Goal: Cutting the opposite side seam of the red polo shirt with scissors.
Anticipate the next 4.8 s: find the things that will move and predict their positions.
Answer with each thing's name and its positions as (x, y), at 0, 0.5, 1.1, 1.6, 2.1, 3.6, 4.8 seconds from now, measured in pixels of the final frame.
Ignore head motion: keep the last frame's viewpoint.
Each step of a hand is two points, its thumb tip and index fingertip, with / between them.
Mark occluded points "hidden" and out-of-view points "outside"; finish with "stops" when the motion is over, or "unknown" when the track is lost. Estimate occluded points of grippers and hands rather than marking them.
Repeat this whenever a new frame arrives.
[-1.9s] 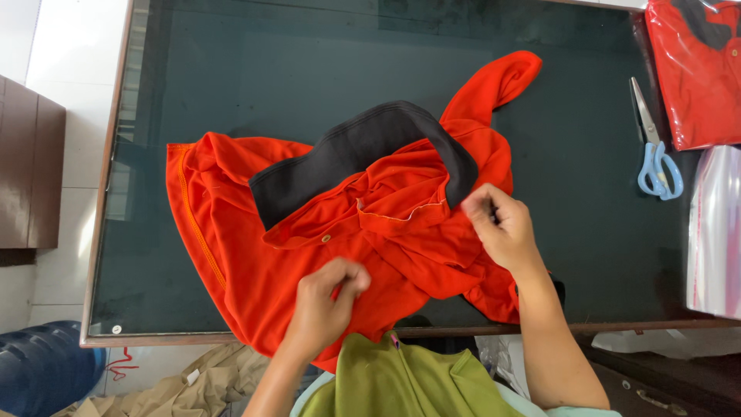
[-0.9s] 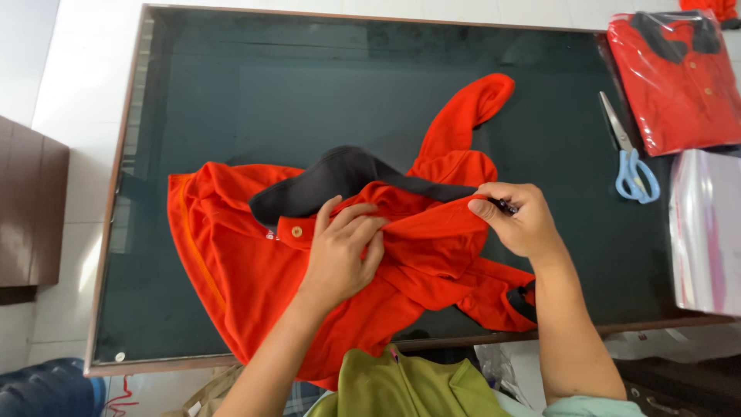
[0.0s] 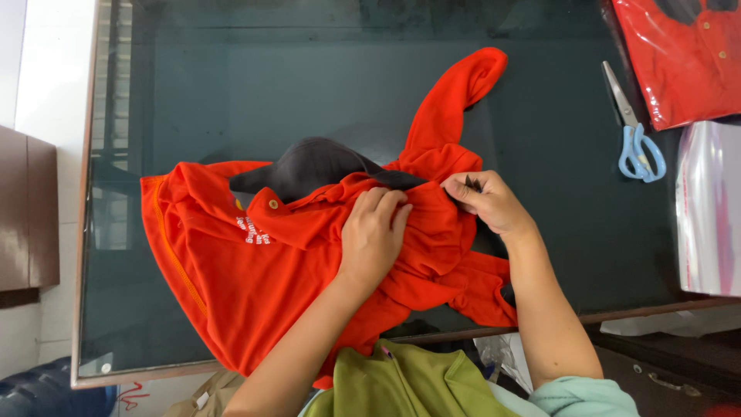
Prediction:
small dark blue thread snips: (474, 186) (472, 193) (473, 187) (451, 213) (441, 205) (453, 200) (444, 199)
left hand: (407, 213)/(404, 206) (431, 196)/(433, 190) (419, 196)/(418, 200) (419, 197)/(419, 201) (419, 197)/(420, 201) (420, 196)/(419, 197) (403, 199)/(402, 207)
right hand: (448, 190)/(454, 211) (441, 190)/(440, 211) (446, 190)/(444, 184) (438, 222)/(438, 215) (438, 219)/(446, 215) (447, 212)/(444, 214) (440, 213)/(444, 211)

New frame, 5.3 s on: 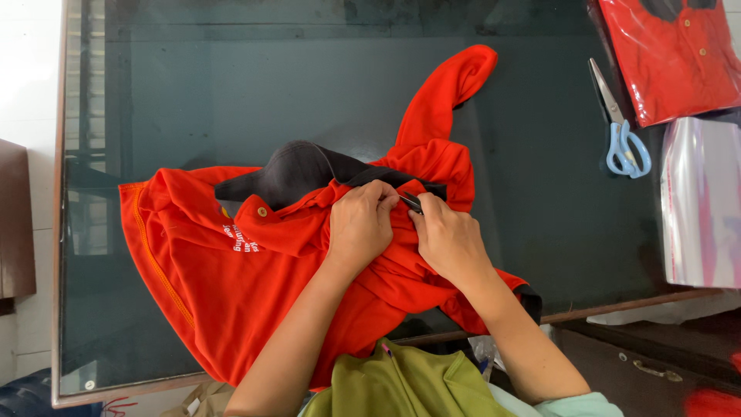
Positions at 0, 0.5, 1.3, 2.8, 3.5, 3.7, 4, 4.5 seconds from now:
red polo shirt with dark collar: (304, 261) (304, 262) (302, 262) (317, 266) stops
small dark blue thread snips: (412, 203) (418, 200) (409, 209) (381, 216) (376, 215) (382, 213) (368, 228) (372, 227)
left hand: (395, 202)/(394, 209) (392, 205)/(391, 209) (392, 212)/(391, 216) (353, 201)/(364, 207) (352, 203)/(361, 210) (346, 201)/(354, 208) (344, 200)/(352, 210) (335, 197)/(344, 205)
right hand: (417, 220)/(421, 213) (419, 214)/(423, 212) (417, 221)/(418, 213) (384, 233)/(385, 231) (380, 229)/(385, 228) (381, 230)/(386, 230) (371, 245)/(373, 242) (372, 241)/(374, 240)

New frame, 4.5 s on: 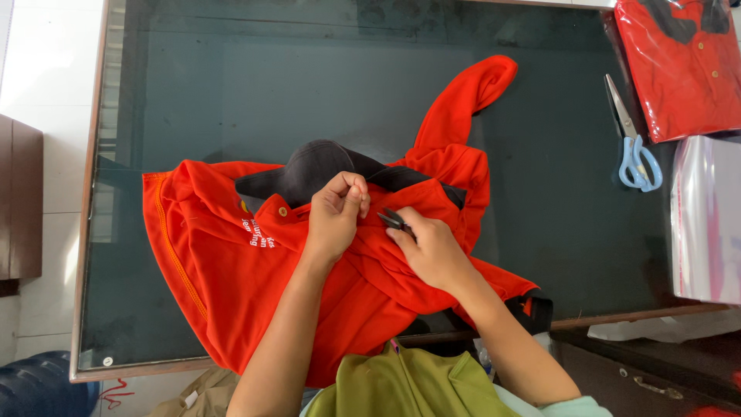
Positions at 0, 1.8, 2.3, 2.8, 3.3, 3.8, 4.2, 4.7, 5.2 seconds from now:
red polo shirt with dark collar: (342, 261) (327, 261) (325, 267) (355, 264) (461, 268) (719, 164) (497, 109) (393, 161) (416, 189)
small dark blue thread snips: (395, 222) (513, 196) (516, 274) (488, 231) hidden hidden hidden (596, 39) (605, 261)
left hand: (361, 191)/(371, 199) outside (250, 238)/(237, 231) outside/(385, 389) (453, 334)/(424, 323) (567, 90)/(718, 19) outside (352, 189)/(316, 173) (367, 283)/(350, 312)
right hand: (395, 236)/(396, 235) (480, 198)/(477, 192) (479, 262)/(472, 281) (449, 249)/(464, 195) (545, 204)/(550, 193) (613, 109)/(631, 96) outside (551, 71)/(555, 72) (567, 274)/(579, 266)

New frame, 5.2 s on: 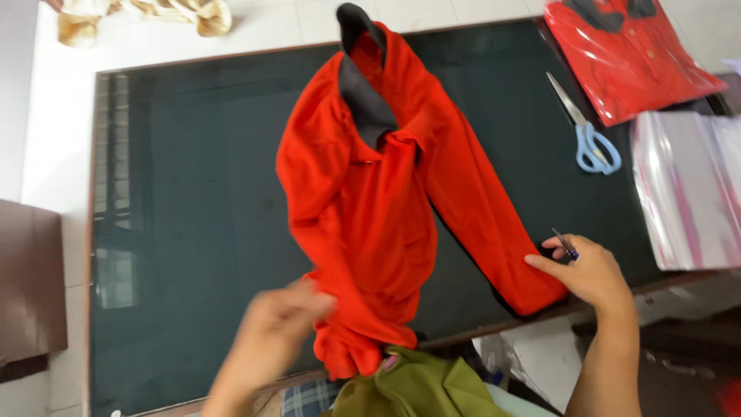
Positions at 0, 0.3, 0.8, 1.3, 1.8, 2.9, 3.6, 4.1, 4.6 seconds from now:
red polo shirt with dark collar: (370, 208) (356, 229) (346, 234) (354, 228) (366, 222) (335, 254) (358, 200) (360, 223) (362, 216)
small dark blue thread snips: (566, 246) (578, 260) (577, 255) (470, 230) (642, 217) (390, 163) (381, 95) (358, 105) (512, 114)
left hand: (326, 299)/(314, 328) (145, 245)/(164, 250) (179, 262)/(192, 250) (279, 272)/(243, 247) (279, 364)/(270, 331) (283, 234)/(241, 219) (377, 205)/(373, 168) (341, 165)/(334, 151) (343, 159)/(324, 139)
right hand: (533, 264)/(546, 254) (543, 279)/(552, 273) (553, 260)/(556, 249) (461, 231)/(460, 246) (592, 209)/(610, 209) (389, 199)/(409, 203) (384, 127)/(397, 117) (361, 143)/(369, 137) (521, 133)/(532, 120)

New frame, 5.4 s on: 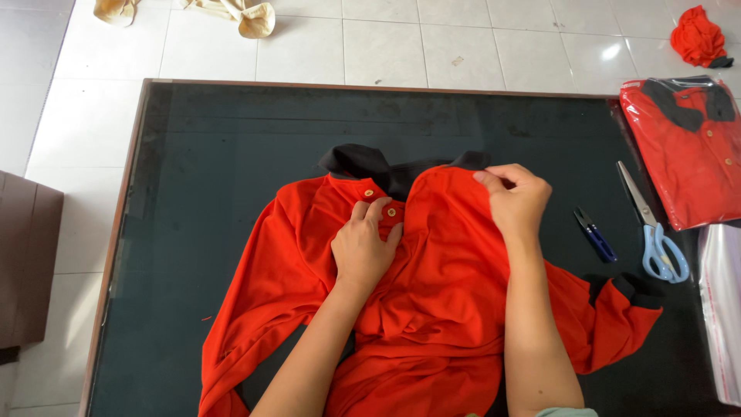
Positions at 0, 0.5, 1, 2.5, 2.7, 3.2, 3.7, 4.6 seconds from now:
red polo shirt with dark collar: (417, 295) (415, 301) (398, 301) (368, 308) (366, 309) (370, 309) (367, 305) (368, 300)
small dark blue thread snips: (596, 236) (596, 236) (592, 239) (306, 178) (305, 177) (313, 189) (301, 177) hidden
left hand: (400, 236)/(389, 209) (395, 226)/(389, 211) (321, 166)/(327, 166) (297, 172)/(305, 173) (293, 170)/(302, 169) (299, 170)/(303, 167) (298, 170)/(301, 169) (269, 172)/(275, 174)
right hand: (478, 179)/(484, 176) (562, 202)/(552, 214) (586, 254)/(607, 232) (315, 183)/(308, 206) (314, 179)/(308, 201) (317, 177)/(309, 201) (306, 175)/(304, 199) (311, 233)/(310, 246)

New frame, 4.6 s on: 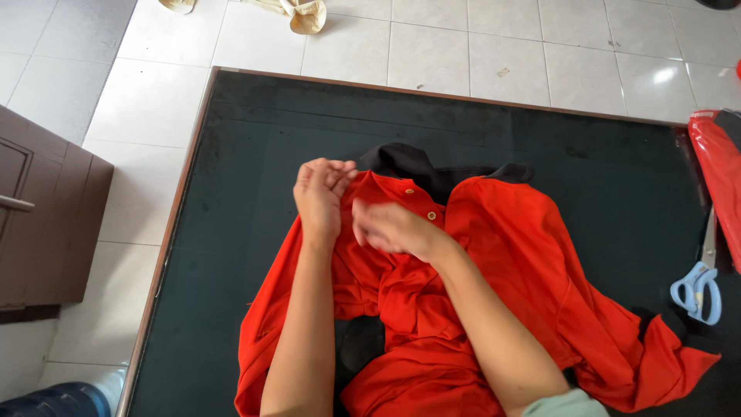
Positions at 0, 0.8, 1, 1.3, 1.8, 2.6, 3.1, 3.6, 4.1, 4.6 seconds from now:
red polo shirt with dark collar: (428, 307) (503, 361) (503, 361) (503, 361) (503, 361) (450, 349) (435, 344) (435, 344) (427, 344) (426, 341)
small dark blue thread snips: hidden (657, 255) (651, 258) (561, 370) outside (558, 382) outside outside (597, 239) (591, 245)
left hand: (329, 168)/(334, 171) (473, 335)/(476, 289) (451, 368)/(460, 331) (444, 398)/(454, 362) (455, 400)/(456, 376) (482, 381)/(485, 380) unknown
right hand: (366, 232)/(363, 245) (647, 270)/(662, 250) (649, 271)/(662, 252) (526, 367)/(526, 349) outside (530, 379)/(526, 364) outside outside (589, 260)/(598, 235) (486, 257)/(486, 261)

